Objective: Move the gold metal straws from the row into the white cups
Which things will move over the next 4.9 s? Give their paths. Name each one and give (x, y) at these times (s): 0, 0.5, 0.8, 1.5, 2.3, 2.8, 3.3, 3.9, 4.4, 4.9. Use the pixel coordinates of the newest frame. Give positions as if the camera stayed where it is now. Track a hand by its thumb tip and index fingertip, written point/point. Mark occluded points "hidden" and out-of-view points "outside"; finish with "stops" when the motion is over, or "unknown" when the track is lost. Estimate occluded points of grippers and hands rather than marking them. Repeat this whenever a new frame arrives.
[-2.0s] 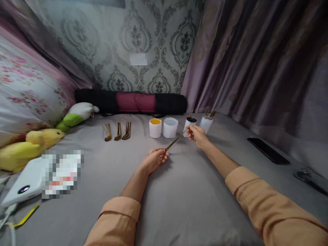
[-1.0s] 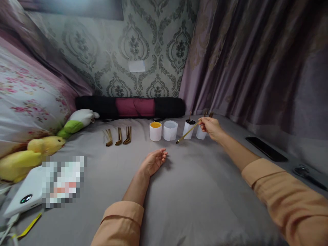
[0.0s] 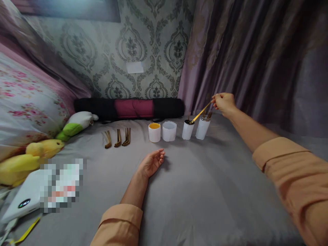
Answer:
gold metal spoon straw: (201, 112) (198, 113) (196, 113) (191, 115) stops
right hand: (216, 95)/(212, 98) (207, 95)/(204, 99) (201, 99)/(199, 102) (194, 109)/(192, 112) (192, 112)/(190, 114) (191, 113)/(190, 114) (191, 114)/(190, 115) (190, 115)/(189, 117) (191, 114)/(190, 115) (193, 111)/(191, 112)

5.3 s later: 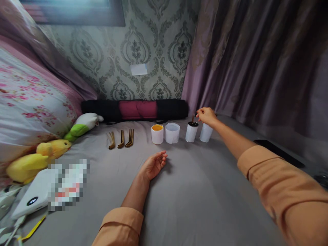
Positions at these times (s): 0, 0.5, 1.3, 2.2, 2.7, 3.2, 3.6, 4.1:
left hand: (163, 154)/(165, 152) (163, 154)/(165, 152) (163, 154)/(165, 152) (162, 153)/(164, 152) (162, 153)/(165, 152) (164, 152)/(165, 152) (162, 150)/(162, 150) (151, 147)/(151, 147)
right hand: (199, 112)/(196, 113) (201, 114)/(198, 115) (194, 127)/(192, 130) (176, 141)/(175, 147) (176, 142)/(175, 148) stops

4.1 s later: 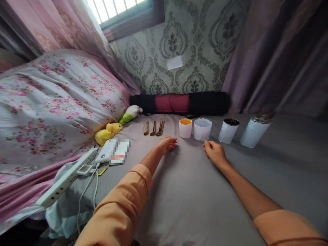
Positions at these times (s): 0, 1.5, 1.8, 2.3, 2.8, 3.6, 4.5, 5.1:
left hand: (177, 140)/(176, 139) (157, 132)/(158, 132) (158, 132)/(159, 132) (160, 132)/(159, 131) (160, 132)/(161, 132) (160, 133)/(161, 132) (161, 132)/(161, 133) (162, 130)/(161, 131)

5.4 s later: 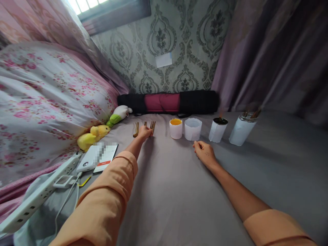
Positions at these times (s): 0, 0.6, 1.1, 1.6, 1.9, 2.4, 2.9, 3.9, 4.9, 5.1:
gold metal spoon straw: hidden hidden (152, 127) (154, 127) (155, 128) (158, 129) (161, 131) (163, 128) (176, 126) (180, 127)
left hand: (153, 131)/(153, 133) (155, 131)/(155, 130) (156, 132)/(156, 130) (157, 133)/(158, 132) (159, 135)/(159, 133) (163, 136)/(164, 134) (168, 138)/(169, 137) (171, 142)/(173, 139) (175, 146)/(179, 143) (176, 147)/(180, 144)

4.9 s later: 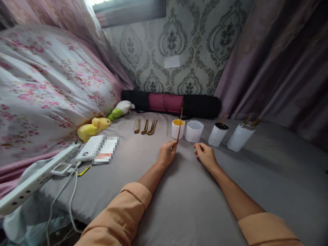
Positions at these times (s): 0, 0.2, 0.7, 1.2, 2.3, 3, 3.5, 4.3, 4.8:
gold metal spoon straw: (180, 126) (183, 127) (191, 131) (197, 140) (199, 142) (200, 142) stops
left hand: (178, 145)/(181, 142) (178, 146)/(182, 144) (179, 148)/(183, 145) (179, 150)/(184, 147) (181, 152)/(185, 150) (181, 151)/(184, 150) (181, 148)/(183, 149) (184, 148)/(186, 150) (187, 152)/(190, 153)

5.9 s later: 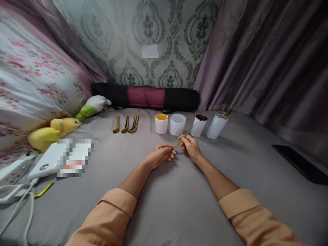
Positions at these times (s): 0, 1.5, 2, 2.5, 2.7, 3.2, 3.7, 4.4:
gold metal spoon straw: (184, 136) (184, 139) (185, 140) (185, 140) (186, 139) (188, 139) (203, 132) (221, 117)
right hand: (182, 138)/(179, 139) (198, 128)/(194, 130) (203, 127)/(199, 129) (201, 126)/(200, 129) (201, 126)/(200, 129) (206, 125)/(204, 128) (222, 119)/(220, 122) (248, 99)/(244, 102)

